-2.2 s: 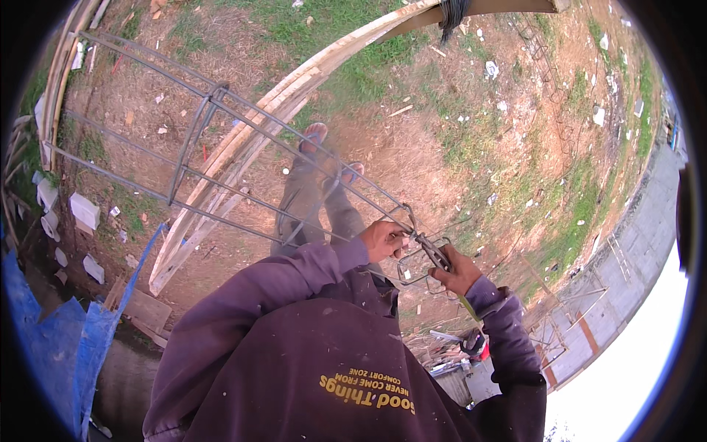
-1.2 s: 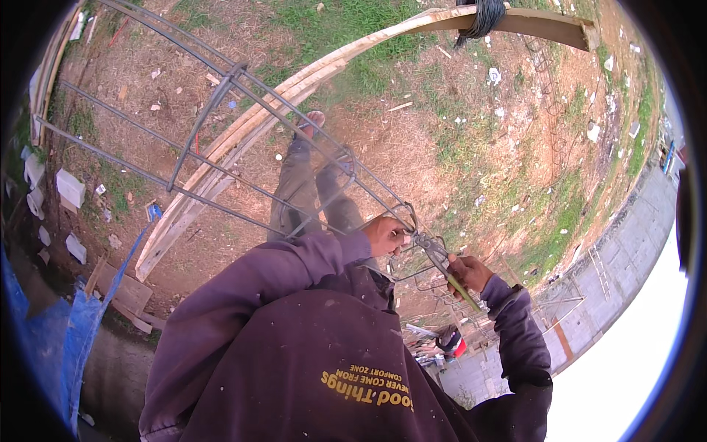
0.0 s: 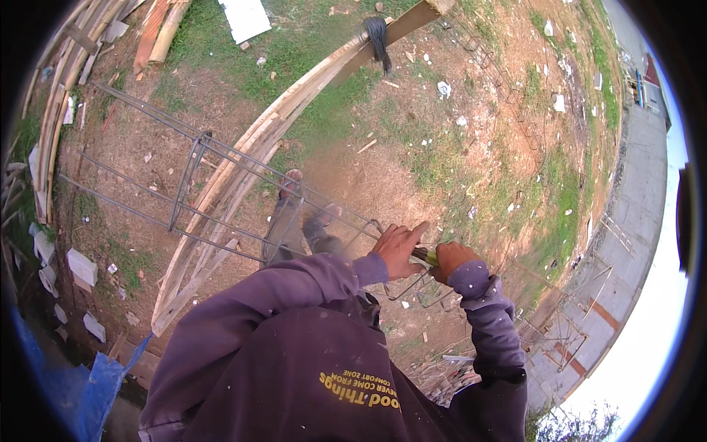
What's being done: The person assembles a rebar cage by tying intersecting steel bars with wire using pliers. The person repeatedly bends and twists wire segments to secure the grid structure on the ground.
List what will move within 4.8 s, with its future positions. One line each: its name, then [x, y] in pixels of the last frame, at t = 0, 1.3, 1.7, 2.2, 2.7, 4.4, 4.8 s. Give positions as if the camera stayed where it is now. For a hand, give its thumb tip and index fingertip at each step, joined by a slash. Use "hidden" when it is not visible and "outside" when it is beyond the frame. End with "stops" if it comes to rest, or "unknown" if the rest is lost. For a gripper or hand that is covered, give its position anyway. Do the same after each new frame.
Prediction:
pliers with yellow-green handles: [425, 255] [429, 224] [447, 245] [444, 243] hidden [410, 267] [401, 351]
left hand: [418, 267]/[423, 228] [407, 226]/[410, 217] [399, 232]/[402, 212] [398, 227]/[401, 208] [406, 235]/[404, 217] [392, 278]/[395, 254] [393, 352]/[383, 345]
right hand: [433, 273]/[443, 262] [472, 219]/[451, 224] [460, 234]/[441, 233] [454, 230]/[438, 228] [478, 221]/[454, 223] [452, 260]/[439, 259] [402, 360]/[406, 342]

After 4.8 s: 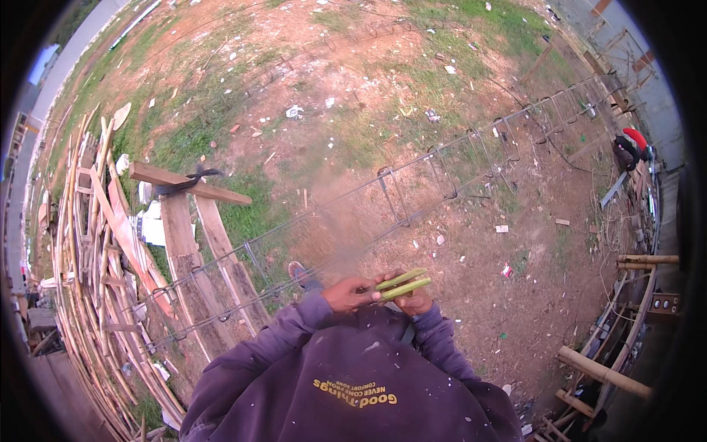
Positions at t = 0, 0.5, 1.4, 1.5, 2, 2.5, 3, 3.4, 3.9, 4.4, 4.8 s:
pliers with yellow-green handles: [398, 286] [458, 275] [508, 218] [504, 223] [513, 224] [499, 158] [505, 163] stops
short piece of thin tie wire: hidden [421, 269] [321, 213] [318, 221] [395, 213] [430, 238] [459, 210] [495, 198] [499, 225] [494, 221] [492, 207]
left hand: [378, 297]/[374, 300] [419, 245]/[423, 262] [306, 191]/[317, 208] [302, 200]/[313, 215] [380, 196]/[390, 211] [415, 225]/[425, 234] [451, 199]/[455, 197] [482, 174]/[480, 177] [475, 181]/[466, 177] [484, 171]/[480, 172] [471, 175]/[466, 173]
right hand: [399, 294]/[387, 275] [492, 273]/[476, 279] [502, 212]/[499, 225] [494, 223]/[493, 233] [511, 238]/[513, 232] [506, 163]/[508, 160] [499, 165]/[496, 163] [496, 197]/[489, 201] [497, 223]/[493, 225] [492, 219]/[489, 221] [490, 205]/[487, 206]

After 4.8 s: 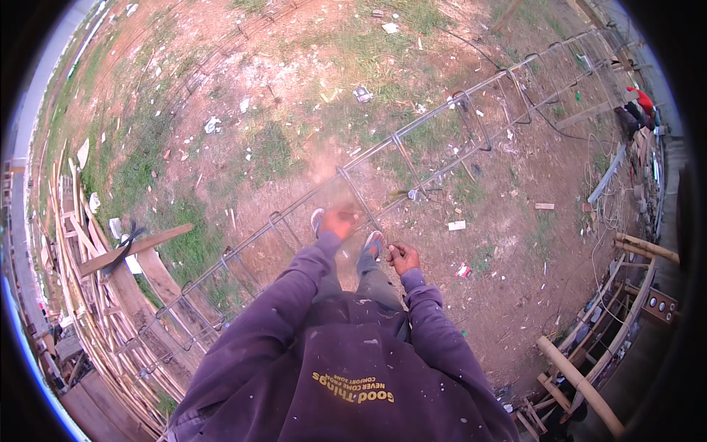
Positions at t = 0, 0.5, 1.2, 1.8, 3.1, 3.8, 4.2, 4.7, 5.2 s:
short piece of thin tie wire: [394, 250] [382, 246] [383, 246] [386, 254] [385, 257] [363, 220] [356, 216] [364, 226] [365, 236]
left hand: [357, 215]/[355, 209] [368, 231]/[363, 228] [371, 219]/[362, 232] [365, 217]/[356, 220] [369, 226]/[358, 235] [368, 224]/[363, 230] [361, 223]/[356, 230] stops
right hand: [390, 248]/[388, 247] [382, 248]/[378, 245] [381, 248]/[377, 245] [387, 252]/[381, 248] [392, 263]/[389, 256] [371, 206]/[373, 202] [361, 203]/[364, 198] [373, 239]/[373, 229] [371, 254]/[368, 248]

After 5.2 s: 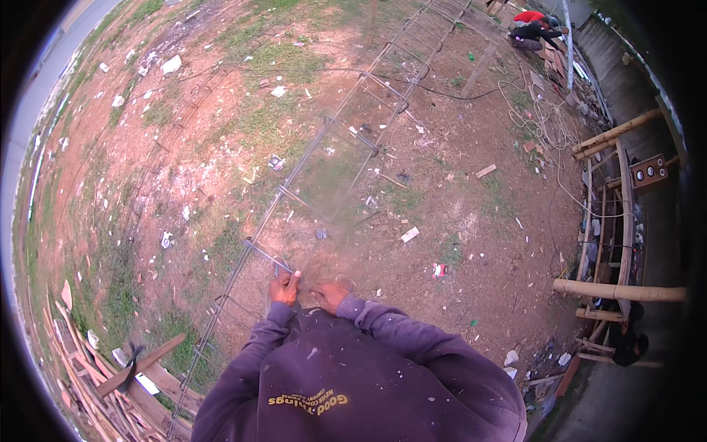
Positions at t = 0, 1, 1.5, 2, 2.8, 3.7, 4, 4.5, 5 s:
pliers with yellow-green handles: [320, 234] [320, 234] [321, 231] [343, 246] [343, 277] [334, 289] [334, 293] [337, 303] [342, 300]
right hand: [313, 295]/[311, 292] [314, 279]/[314, 287] [318, 235]/[322, 222] [338, 249]/[335, 241] [343, 279]/[338, 270] [337, 301]/[335, 279] [332, 299]/[331, 278] [326, 309]/[330, 306] [335, 307]/[346, 304]

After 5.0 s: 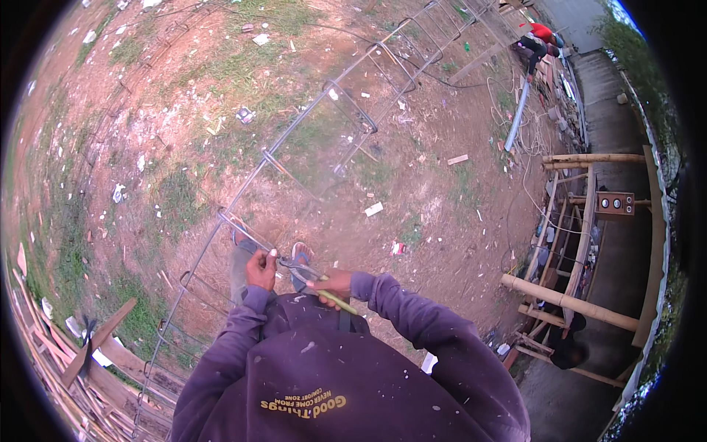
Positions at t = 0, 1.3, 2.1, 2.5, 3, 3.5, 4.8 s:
pliers with yellow-green handles: [318, 284] [314, 280] [321, 276] [328, 270] [336, 275] [346, 256] [304, 210]
left hand: [273, 252]/[273, 262] [272, 249]/[271, 259] [313, 292]/[314, 268] [323, 278]/[324, 266] [323, 272]/[328, 259] [364, 260]/[368, 236] [298, 291]/[287, 282]
right hand: [311, 292]/[321, 287] [319, 279]/[323, 295] [330, 299]/[340, 298] [343, 286]/[342, 267] [333, 292]/[339, 291] [372, 278]/[364, 249] [311, 228]/[315, 224]

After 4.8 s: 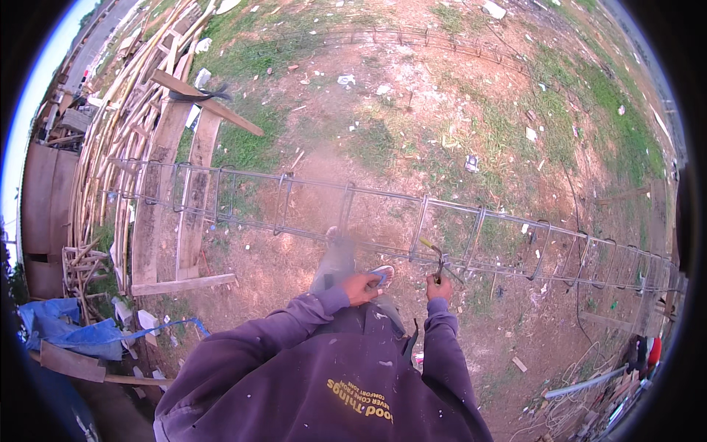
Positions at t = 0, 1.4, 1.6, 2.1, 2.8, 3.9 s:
left hand: [382, 293]/[380, 280] [215, 305]/[217, 304] [213, 314]/[217, 317] [153, 264]/[166, 266] [116, 228]/[125, 235] [198, 305]/[216, 301]
right hand: [429, 277]/[433, 279] [177, 169]/[184, 166] [163, 118]/[172, 108] [130, 154]/[139, 159] [117, 234]/[122, 219] [203, 311]/[208, 310]

